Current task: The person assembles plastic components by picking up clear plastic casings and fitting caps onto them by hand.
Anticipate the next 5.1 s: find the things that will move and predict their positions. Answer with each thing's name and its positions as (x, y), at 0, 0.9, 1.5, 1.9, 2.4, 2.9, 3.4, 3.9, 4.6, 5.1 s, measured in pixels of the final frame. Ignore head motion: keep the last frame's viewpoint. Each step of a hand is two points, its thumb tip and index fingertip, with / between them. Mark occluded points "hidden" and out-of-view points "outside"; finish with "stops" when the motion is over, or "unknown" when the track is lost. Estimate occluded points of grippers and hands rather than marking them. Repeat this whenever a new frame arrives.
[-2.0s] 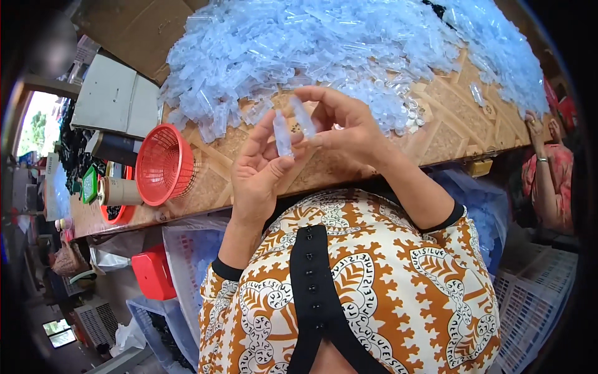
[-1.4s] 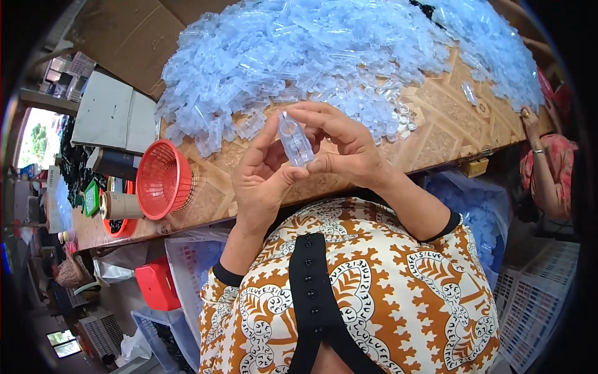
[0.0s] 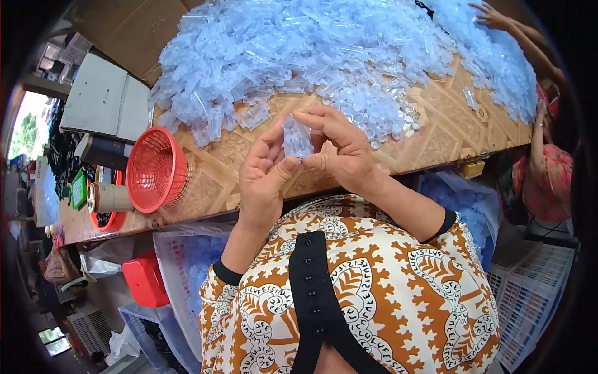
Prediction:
clear plastic casing half: (292, 139) (301, 134) (303, 139) (306, 138) (303, 140) (306, 137) (297, 146) (326, 153) (333, 164) (332, 163)
clear plastic casing half: (302, 137) (311, 132) (314, 137) (319, 135) (313, 138) (315, 137) (302, 144) (329, 152) (334, 160) (333, 160)
left hand: (297, 157)/(282, 117) (316, 162)/(288, 109) (316, 165)/(290, 111) (320, 166)/(294, 113) (314, 166)/(294, 114) (304, 152)/(299, 115) (308, 150)/(300, 124) (331, 160)/(326, 139) (335, 172)/(328, 148) (337, 172)/(326, 147)
right hand: (302, 164)/(297, 117) (316, 161)/(311, 104) (317, 163)/(307, 114) (325, 161)/(317, 112) (313, 164)/(306, 117) (312, 163)/(312, 116) (309, 156)/(309, 121) (415, 123)/(420, 117) (407, 116)/(407, 106) (386, 124)/(381, 113)

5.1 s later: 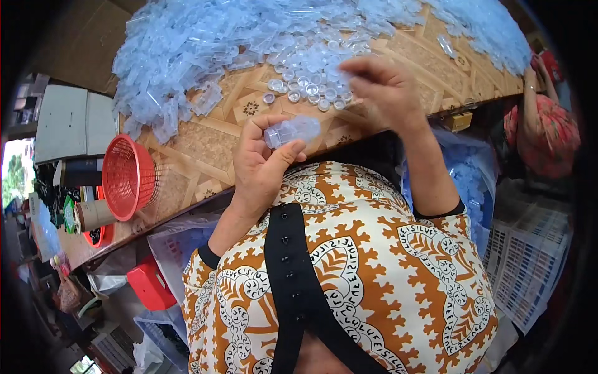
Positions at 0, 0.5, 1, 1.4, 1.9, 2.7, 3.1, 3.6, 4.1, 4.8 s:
clear plastic casing half: (292, 133) (293, 143) (297, 158) (277, 149) hidden hidden hidden hidden hidden hidden
clear plastic casing half: (292, 129) (294, 139) (297, 154) (277, 146) hidden hidden hidden hidden hidden hidden
clear plastic casing half: (206, 99) (206, 99) (206, 99) (206, 99) (207, 98) (227, 116) (234, 110) (232, 104) (246, 107) (257, 105)
clear plastic casing half: hidden hidden hidden hidden hidden hidden hidden (237, 96) (263, 96) (268, 101)
left hand: (299, 141)/(283, 117) (297, 153)/(286, 128) (306, 167)/(299, 143) (289, 161)/(279, 138) (209, 249)/(197, 229) (237, 129)/(214, 103) (239, 122)/(223, 96) (242, 124)/(220, 89) (261, 131)/(230, 87) (276, 134)/(239, 84)
right hand: (350, 82)/(342, 70) (308, 130)/(299, 121) (314, 162)/(286, 140) (289, 145)/(271, 133) (231, 119)/(222, 109) (260, 103)/(248, 89) (271, 31)/(269, 30) (253, 117)/(235, 87) (277, 126)/(254, 75) (281, 129)/(261, 75)

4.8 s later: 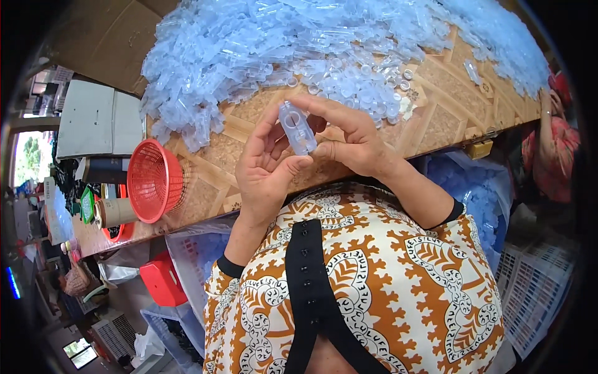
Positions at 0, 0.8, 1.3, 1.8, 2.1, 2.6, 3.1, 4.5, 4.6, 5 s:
clear plastic casing half: (292, 130) (294, 132) (297, 135) (287, 141) (298, 153) (312, 155) (308, 165) (314, 178) (295, 177) hidden
clear plastic casing half: (303, 126) (304, 129) (305, 133) (287, 140) (299, 153) (312, 150) (310, 160) (321, 170) (303, 168) hidden
left hand: (308, 158)/(275, 105) (308, 159)/(278, 109) (307, 158)/(286, 112) (290, 147)/(281, 123) (304, 158)/(294, 133) (323, 158)/(308, 132) (323, 165)/(301, 133) (326, 178)/(321, 145) (313, 178)/(309, 153) (235, 249)/(226, 231)
right hand: (313, 153)/(298, 99) (318, 153)/(298, 106) (316, 153)/(298, 112) (301, 161)/(287, 127) (410, 76)/(405, 67) (416, 70)/(418, 69) (324, 144)/(314, 139) (330, 170)/(311, 156) (317, 164)/(301, 152) (300, 134)/(287, 127)

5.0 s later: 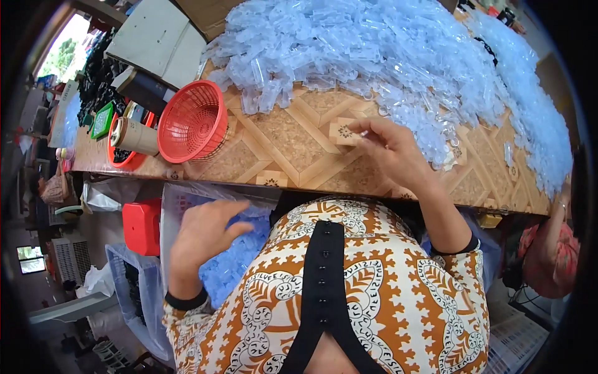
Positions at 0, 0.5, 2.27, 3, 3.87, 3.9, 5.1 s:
clear plastic casing half: hidden hidden (302, 140) (315, 152) (347, 129) (351, 126) (363, 141)
clear plastic casing half: hidden hidden (310, 129) (345, 151) (359, 128) (362, 126) (375, 142)
left hand: (250, 223)/(247, 202) (280, 113)/(279, 89) (306, 154)/(298, 116) (319, 167)/(321, 133) (349, 158)/(336, 106) (352, 159)/(339, 104) (356, 166)/(362, 118)
right hand: (359, 144)/(349, 132) (302, 109)/(290, 87) (318, 134)/(309, 117) (365, 162)/(351, 140) (357, 160)/(365, 103) (359, 159)/(368, 102) (365, 171)/(377, 118)

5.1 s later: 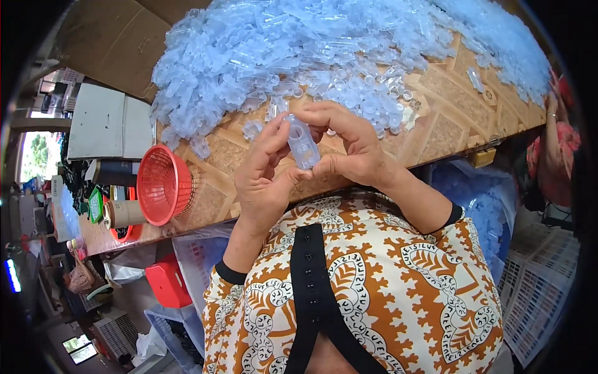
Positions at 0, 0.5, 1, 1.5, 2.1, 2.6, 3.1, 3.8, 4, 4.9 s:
clear plastic casing half: (299, 144) (300, 137) (287, 149) (314, 152) (321, 162) (319, 173) (327, 185) (230, 262) hidden hidden
clear plastic casing half: (307, 141) (308, 135) (292, 148) (315, 148) (322, 159) (320, 170) (328, 182) (231, 260) hidden hidden
clear plastic casing half: (253, 130) (253, 130) (253, 130) (253, 130) (253, 130) (253, 130) (253, 130) (254, 129) (252, 142) (260, 161)
left hand: (305, 168)/(287, 124) (307, 163)/(290, 116) (290, 154)/(282, 128) (321, 163)/(311, 136) (325, 170)/(312, 145) (321, 182)/(314, 156) (330, 195)/(332, 173) (234, 265)/(225, 246) (255, 234)/(243, 208) (277, 175)/(251, 149)
right hand: (311, 172)/(299, 117) (309, 167)/(305, 116) (311, 154)/(301, 127) (408, 89)/(410, 87) (335, 144)/(332, 135) (336, 166)/(328, 153) (338, 186)/(319, 164) (279, 151)/(268, 144) (277, 148)/(270, 143) (292, 134)/(287, 125)

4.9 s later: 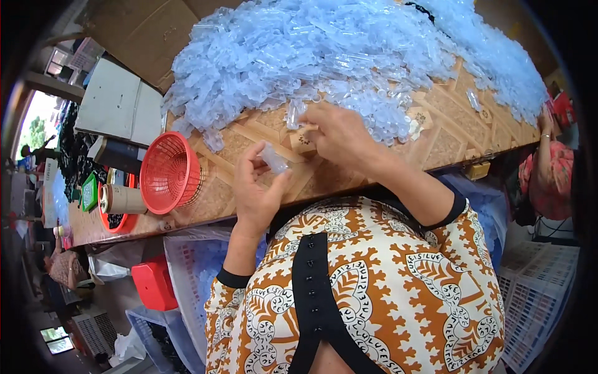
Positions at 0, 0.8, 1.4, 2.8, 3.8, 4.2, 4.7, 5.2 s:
clear plastic casing half: (274, 159) (269, 148) (290, 143) (311, 137) (316, 137) (311, 141) (323, 153) (341, 167)
clear plastic casing half: (296, 114) (281, 135) (293, 137) (324, 133) (325, 135) (319, 140) (326, 149) (343, 162)
small round plastic cap: hidden hidden hidden hidden hidden hidden (378, 149) (349, 154)
left hand: (288, 174)/(266, 146) (281, 158)/(260, 135) (302, 163)/(281, 124) (317, 161)/(299, 114) (323, 163)/(308, 115) (332, 168)/(304, 121) (324, 157)/(315, 140) (340, 170)/(333, 150)
right hand: (307, 136)/(303, 128) (295, 134)/(285, 118) (300, 153)/(292, 127) (323, 160)/(316, 115) (321, 164)/(321, 117) (309, 165)/(319, 118) (385, 155)/(381, 147) (363, 155)/(356, 148)

